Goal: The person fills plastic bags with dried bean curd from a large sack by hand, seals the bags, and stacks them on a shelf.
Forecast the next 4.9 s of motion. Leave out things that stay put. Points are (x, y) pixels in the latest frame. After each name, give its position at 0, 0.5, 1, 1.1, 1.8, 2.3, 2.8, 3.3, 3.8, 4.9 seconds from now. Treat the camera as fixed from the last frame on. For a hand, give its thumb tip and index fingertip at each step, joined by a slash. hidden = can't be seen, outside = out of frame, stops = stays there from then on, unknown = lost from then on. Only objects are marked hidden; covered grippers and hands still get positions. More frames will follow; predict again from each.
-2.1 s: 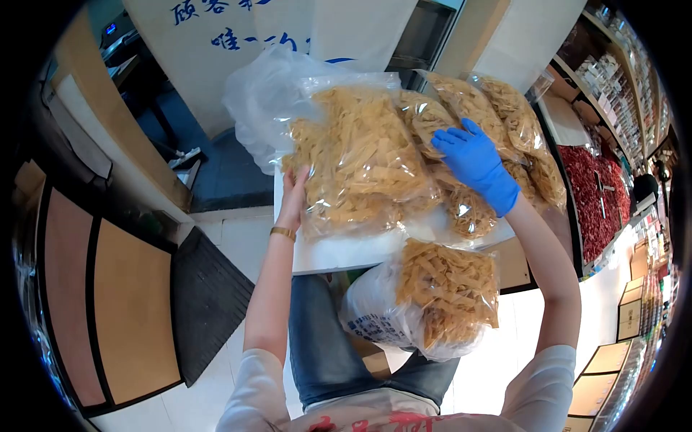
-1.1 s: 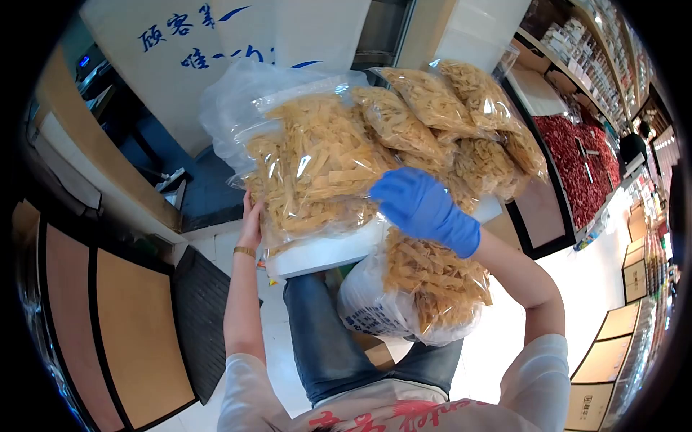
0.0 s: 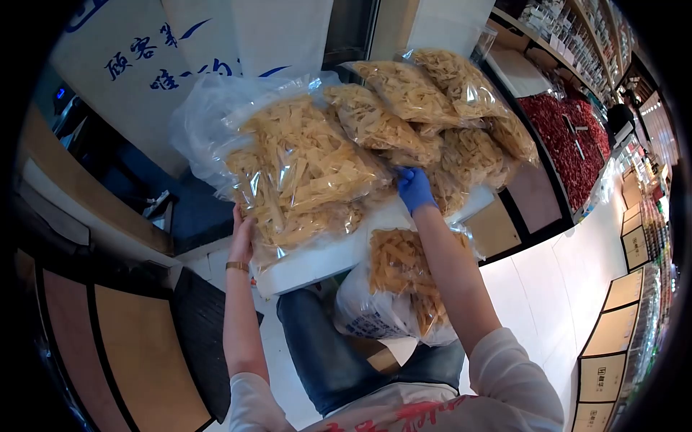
clear bag of dried bean curd strips: (404, 259) (404, 259) (404, 259) (404, 259) (404, 259) (422, 265) (418, 260) (444, 133) (302, 83) (327, 109)
clear bag of dried bean curd strips: (430, 313) (430, 313) (430, 313) (430, 313) (430, 313) (430, 313) (430, 313) (430, 313) (430, 313) (435, 283)
clear bag of dried bean curd strips: (259, 203) (282, 200) (266, 187) (264, 187) (270, 202) stops
left hand: (254, 212)/(243, 194) (277, 200)/(258, 190) (274, 208)/(255, 199) (273, 213)/(252, 201) (244, 214)/(232, 208) (225, 222)/(228, 225) (235, 227)/(237, 225) (243, 225)/(236, 221) (247, 224)/(240, 218) (225, 234)/(228, 232)
right hand: (408, 165)/(409, 166) (407, 180)/(401, 177) (291, 238)/(261, 223) (288, 229)/(264, 211) (329, 319)/(298, 298) (462, 297)/(467, 266) (447, 298)/(444, 266) (497, 212)/(513, 173) (322, 75)/(312, 46) (433, 334)/(436, 290)

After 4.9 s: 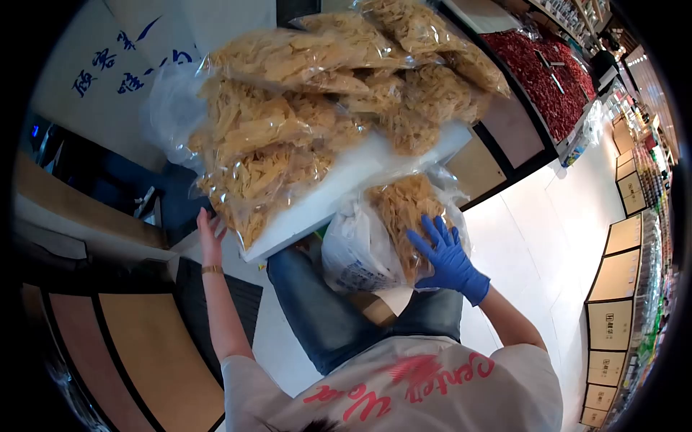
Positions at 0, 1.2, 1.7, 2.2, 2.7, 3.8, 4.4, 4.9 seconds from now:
clear bag of dried bean curd strips: (411, 221) (418, 47) (325, 25) (329, 35) stops
white printed sack of loose bean curd: (378, 240) (378, 240) (378, 240) (378, 240) (378, 240) (378, 240) (402, 217) (393, 225)
left hand: (201, 207)/(207, 206) (199, 217)/(199, 211) (195, 216)/(197, 210) (194, 213)/(198, 206) (189, 215)/(198, 211) (343, 266)/(344, 246) (392, 208)/(394, 187) (423, 297)/(430, 290)
right hand: (418, 277)/(413, 228) (468, 52)/(464, 38) (336, 1)/outside (361, 11)/outside (376, 162)/(347, 139) (464, 214)/(466, 195) (474, 187)/(478, 164) (433, 217)/(439, 196)

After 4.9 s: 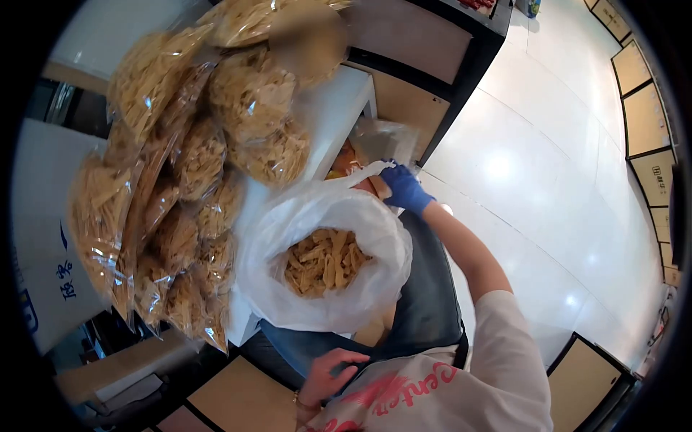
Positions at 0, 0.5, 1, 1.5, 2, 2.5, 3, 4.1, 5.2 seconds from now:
empty clear plastic bag: (386, 146) (388, 146) (407, 151) (460, 272) (359, 306) (339, 316) (297, 316) (358, 305) (373, 333)
left hand: (353, 365)/(362, 354) (374, 346)/(380, 331) (374, 351)/(382, 336) (405, 366)/(402, 334) (385, 403)/(377, 380) (371, 419)/(368, 417) outside (347, 406)/(335, 405) (386, 382)/(378, 379)
right hand: (385, 197)/(380, 167) (393, 197)/(381, 171) (416, 183)/(416, 176) (508, 291)/(488, 279) (372, 396)/(372, 362) (363, 412)/(367, 393) (383, 386)/(374, 356) (395, 349)/(388, 329) (394, 373)/(384, 357)

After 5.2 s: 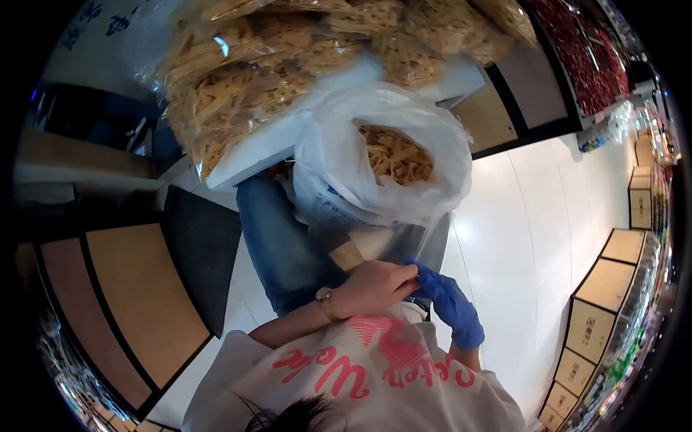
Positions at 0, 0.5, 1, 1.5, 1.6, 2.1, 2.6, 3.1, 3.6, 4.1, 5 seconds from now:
empty clear plastic bag: (395, 243) (364, 267) (348, 313) (301, 278) (273, 245) (216, 149) (334, 125) (416, 91) stops
white plastic carrier bag with blue print: hidden hidden hidden hidden hidden (454, 189) (454, 189) (454, 189) (416, 189) (505, 206) (472, 234)
left hand: (415, 284)/(406, 279) (426, 336)/(423, 328) (378, 345)/(414, 299) (331, 296)/(341, 273) (310, 271)/(316, 247) (169, 107)/(218, 80) (353, 72)/(406, 81) (465, 253)/(489, 237) (453, 263)/(456, 259) (473, 239)/(490, 209) (458, 197)/(457, 180)
right hand: (428, 277)/(416, 261) (408, 245)/(388, 214) (327, 314)/(308, 287) (451, 269)/(435, 254) (489, 236)/(482, 217) (480, 229)/(483, 212) (454, 233)/(454, 206) (478, 205)/(473, 203) (413, 176)/(421, 184) (516, 221)/(517, 222) (501, 256)/(505, 252)

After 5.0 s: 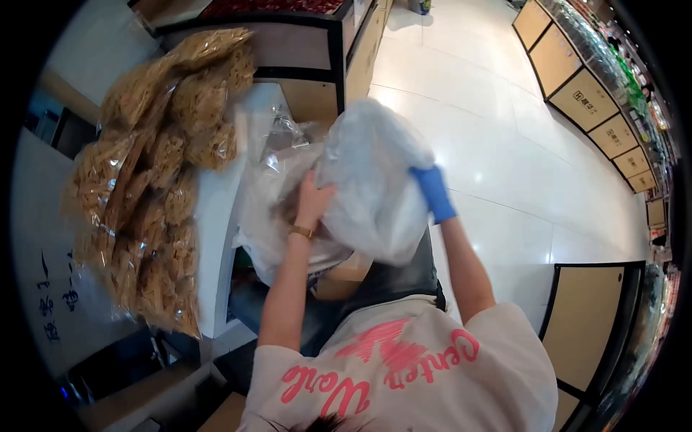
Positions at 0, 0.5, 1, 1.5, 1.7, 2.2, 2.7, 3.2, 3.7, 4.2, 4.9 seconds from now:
white printed sack of loose bean curd: (287, 211) (287, 211) (271, 228) (265, 228) stops
white plastic carrier bag with blue print: (373, 181) (420, 182) (428, 175) (419, 164) (417, 155) (455, 180) (442, 192) (427, 214) (410, 205) (418, 195) (421, 179)
left hand: (324, 180)/(315, 170) (351, 228)/(326, 191) (265, 258)/(261, 241) (311, 219)/(306, 195) (428, 173)/(434, 160) (426, 182)/(423, 158) (394, 189)/(400, 186) (401, 221)/(397, 203) (365, 194)/(363, 177) (378, 202)/(370, 192) (380, 166)/(378, 153)
right hand: (409, 166)/(414, 159) (487, 159)/(483, 151) (496, 150)/(487, 143) (484, 132)/(480, 125) (481, 118)/(480, 106) (496, 139)/(478, 122) (443, 218)/(437, 211) (410, 200)/(401, 193) (401, 205)/(395, 199) (427, 175)/(421, 166) (417, 171)/(420, 157)

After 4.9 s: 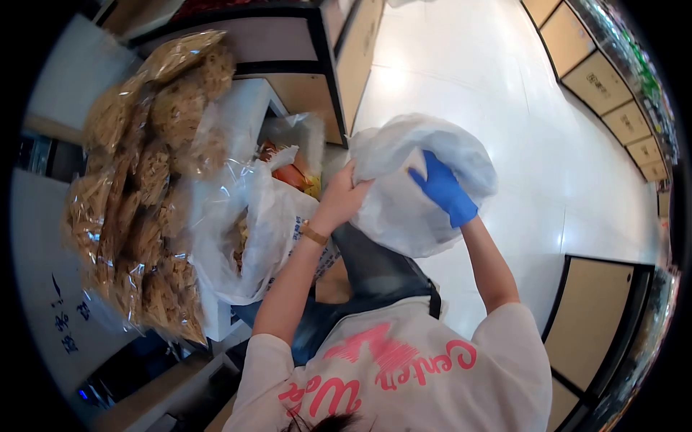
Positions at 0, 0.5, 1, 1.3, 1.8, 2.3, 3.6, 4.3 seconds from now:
clear bag of dried bean curd strips: (86, 216) (86, 216) (86, 216) (79, 208) (170, 83) (412, 201) (401, 215) (383, 175)
white plastic carrier bag with blue print: (419, 184) (400, 199) (389, 209) (387, 213) (389, 213) (376, 244) (371, 179) (336, 145)
left hand: (370, 176)/(368, 159) (366, 198)/(367, 190) (355, 214)/(356, 204) (355, 220)/(356, 211) (347, 223)/(348, 199) (364, 230)/(371, 201) (342, 183)/(347, 184) (307, 172)/(324, 169)
right hand: (415, 175)/(419, 157) (182, 160)/(156, 128) (72, 281)/(46, 248) (79, 225)/(55, 220) (185, 126)/(191, 63) (451, 237)/(449, 202) (427, 246)/(431, 222) (398, 227)/(371, 217)

